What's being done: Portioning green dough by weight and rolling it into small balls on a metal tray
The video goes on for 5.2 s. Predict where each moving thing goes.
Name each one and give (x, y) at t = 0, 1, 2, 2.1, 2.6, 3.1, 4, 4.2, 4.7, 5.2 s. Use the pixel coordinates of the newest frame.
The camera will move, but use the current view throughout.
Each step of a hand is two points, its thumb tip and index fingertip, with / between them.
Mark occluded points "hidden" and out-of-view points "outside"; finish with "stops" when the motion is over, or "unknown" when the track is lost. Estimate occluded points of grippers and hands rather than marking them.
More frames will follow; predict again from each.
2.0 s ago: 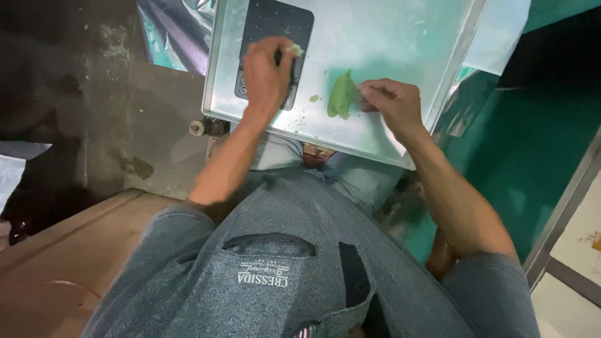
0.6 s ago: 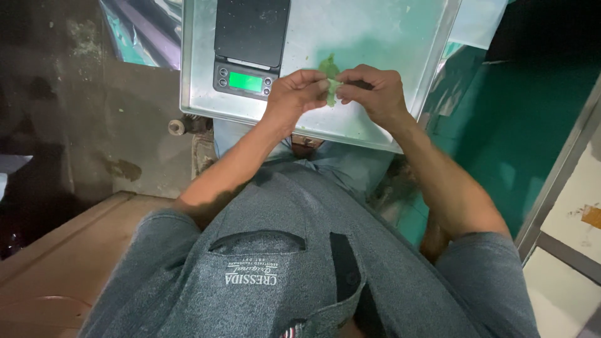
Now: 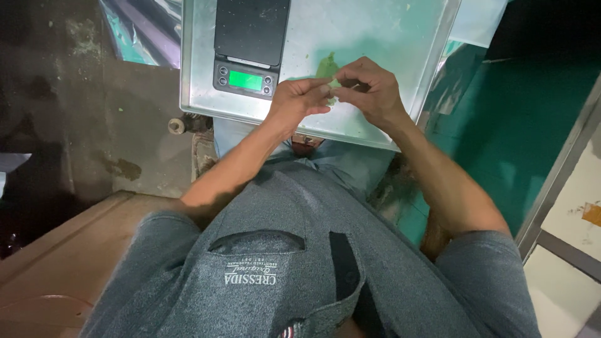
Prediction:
left hand: (329, 88)/(331, 83) (322, 84)/(314, 91) (338, 99)/(344, 82) (336, 94)/(338, 83) (330, 90)/(331, 83) (328, 87)/(335, 92) (326, 80)/(333, 84) (330, 86)/(339, 87) (335, 84)/(316, 110) (330, 87)/(331, 81)
right hand: (334, 90)/(336, 75) (337, 90)/(339, 83) (344, 90)/(347, 91) (343, 85)/(344, 88) (341, 90)/(340, 81) (334, 94)/(338, 89) (337, 92)/(340, 78) (337, 89)/(341, 75) (328, 100)/(332, 87) (340, 83)/(331, 91)

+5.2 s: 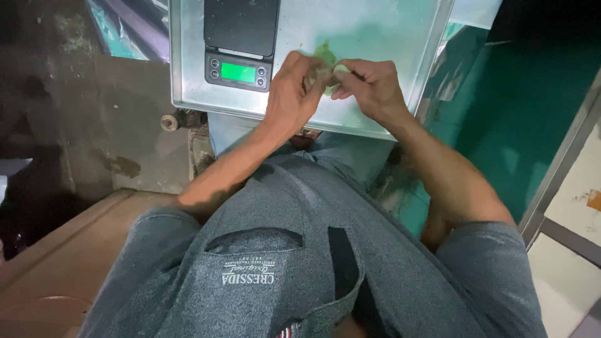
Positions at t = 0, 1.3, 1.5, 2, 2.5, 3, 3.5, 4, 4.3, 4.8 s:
metal tray: (305, 43) (305, 43) outside outside outside stops
small green dough piece: (339, 71) (368, 46) (370, 50) (399, 25) hidden hidden hidden hidden hidden hidden
left hand: (326, 76)/(327, 69) (308, 120)/(311, 115) (316, 111)/(318, 108) (322, 70)/(319, 69) (214, 152)/(222, 148) (193, 167)/(190, 163) (200, 164)/(189, 155) (198, 165)/(188, 157) stops
right hand: (336, 71)/(327, 80) (369, 40)/(361, 36) (375, 41)/(375, 28) (406, 27)/(403, 26) (490, 117)/(476, 107) (470, 196)/(462, 188) (451, 175)/(449, 181) (472, 182)/(466, 174) (472, 179)/(468, 181) (483, 173)/(474, 180)

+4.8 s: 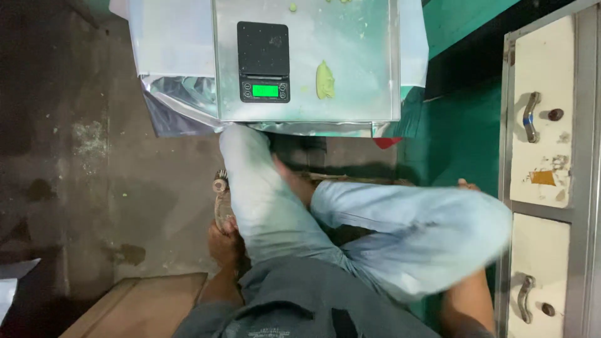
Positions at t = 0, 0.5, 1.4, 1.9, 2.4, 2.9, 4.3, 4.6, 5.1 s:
metal tray: (307, 49) (307, 49) (307, 49) (307, 49) (307, 49) (318, 66) (308, 76) stops
small green dough piece: hidden hidden hidden hidden hidden hidden (351, 143) (351, 143) (337, 139)
left hand: (230, 225)/(221, 226) (232, 223)/(217, 223) (230, 226)/(219, 224) (227, 224)/(218, 224) (241, 192)/(228, 200) (318, 125)/(315, 123) (321, 163)/(319, 165) (325, 163)/(320, 159) (341, 142)/(335, 132)
right hand: (466, 188)/(461, 195) (461, 181)/(459, 188) (373, 140)/(368, 134) (392, 111)/(386, 112) (409, 106)/(402, 101) (412, 102)/(406, 100) (352, 147)/(350, 138) (351, 148)/(349, 137) (336, 142)/(339, 131)

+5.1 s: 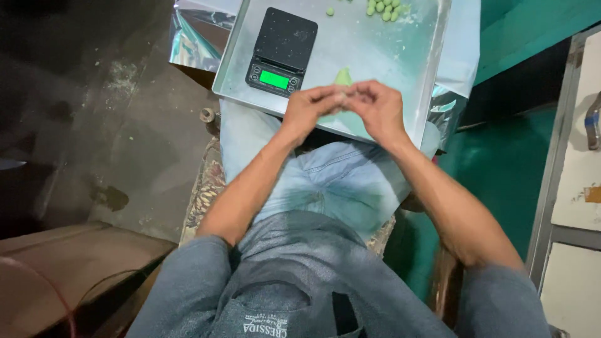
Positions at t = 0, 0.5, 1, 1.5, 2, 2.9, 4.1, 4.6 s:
small green dough piece: (343, 97) (344, 64) (352, 60) (350, 52) (342, 59) (310, 43) hidden hidden
left hand: (345, 96)/(343, 88) (341, 54)/(344, 62) (345, 55)/(347, 50) (342, 45)/(345, 37) (338, 66)/(340, 62) (311, 44)/(310, 41) (330, 64)/(323, 58) (333, 85)/(338, 75)
right hand: (341, 101)/(347, 89) (345, 62)/(351, 48) (356, 66)/(356, 66) (360, 58)/(356, 64) (343, 55)/(344, 46) (316, 107)/(311, 104) (313, 68)/(334, 8) (313, 97)/(339, 39)

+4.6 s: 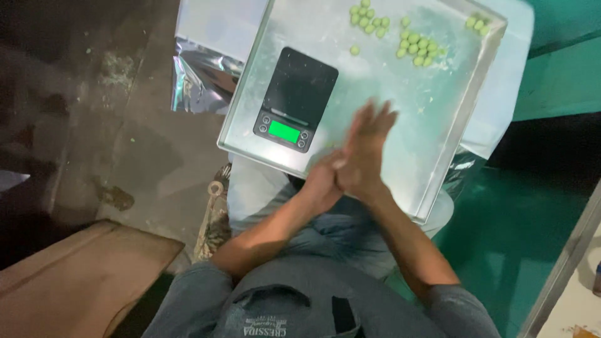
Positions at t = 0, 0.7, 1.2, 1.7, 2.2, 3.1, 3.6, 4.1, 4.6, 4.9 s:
metal tray: (362, 94) (362, 96) (367, 120) stops
left hand: (348, 168)/(355, 153) (231, 109)/(231, 110) (339, 156)/(344, 128) (315, 163)/(334, 130) (309, 142)/(329, 143) (348, 185)/(353, 169) (359, 173)/(362, 169) (364, 213)/(374, 205) (367, 157)/(379, 145) (335, 147)/(350, 130)
right hand: (326, 171)/(361, 121) (445, 164)/(449, 165) (379, 174)/(393, 117) (306, 139)/(336, 122) (302, 176)/(320, 112) (389, 188)/(394, 175) (403, 187)/(409, 180) (425, 178)/(434, 162) (416, 176)/(417, 167) (412, 179)/(411, 172)

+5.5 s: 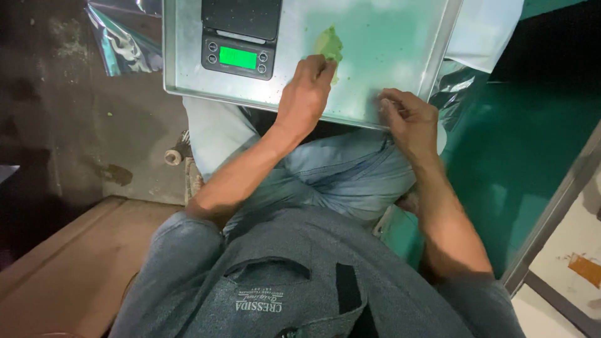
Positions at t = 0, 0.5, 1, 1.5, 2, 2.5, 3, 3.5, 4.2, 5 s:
small green dough piece: hidden hidden (322, 67) (320, 83) (270, 25) (260, 16) (250, 7) outside outside hidden
large green dough lump: (329, 51) (327, 51) (325, 51) (326, 80) (326, 80) (326, 80) (326, 80) (330, 84) (335, 91) (335, 91)
left hand: (327, 73)/(330, 69) (307, 78)/(322, 73) (316, 71)/(326, 62) (318, 89)/(322, 82) (272, 32)/(268, 18) (219, 11)/(219, 22) (274, 33)/(281, 4) (335, 53)/(327, 64) (302, 43)/(305, 47) (243, 6)/(240, 15)

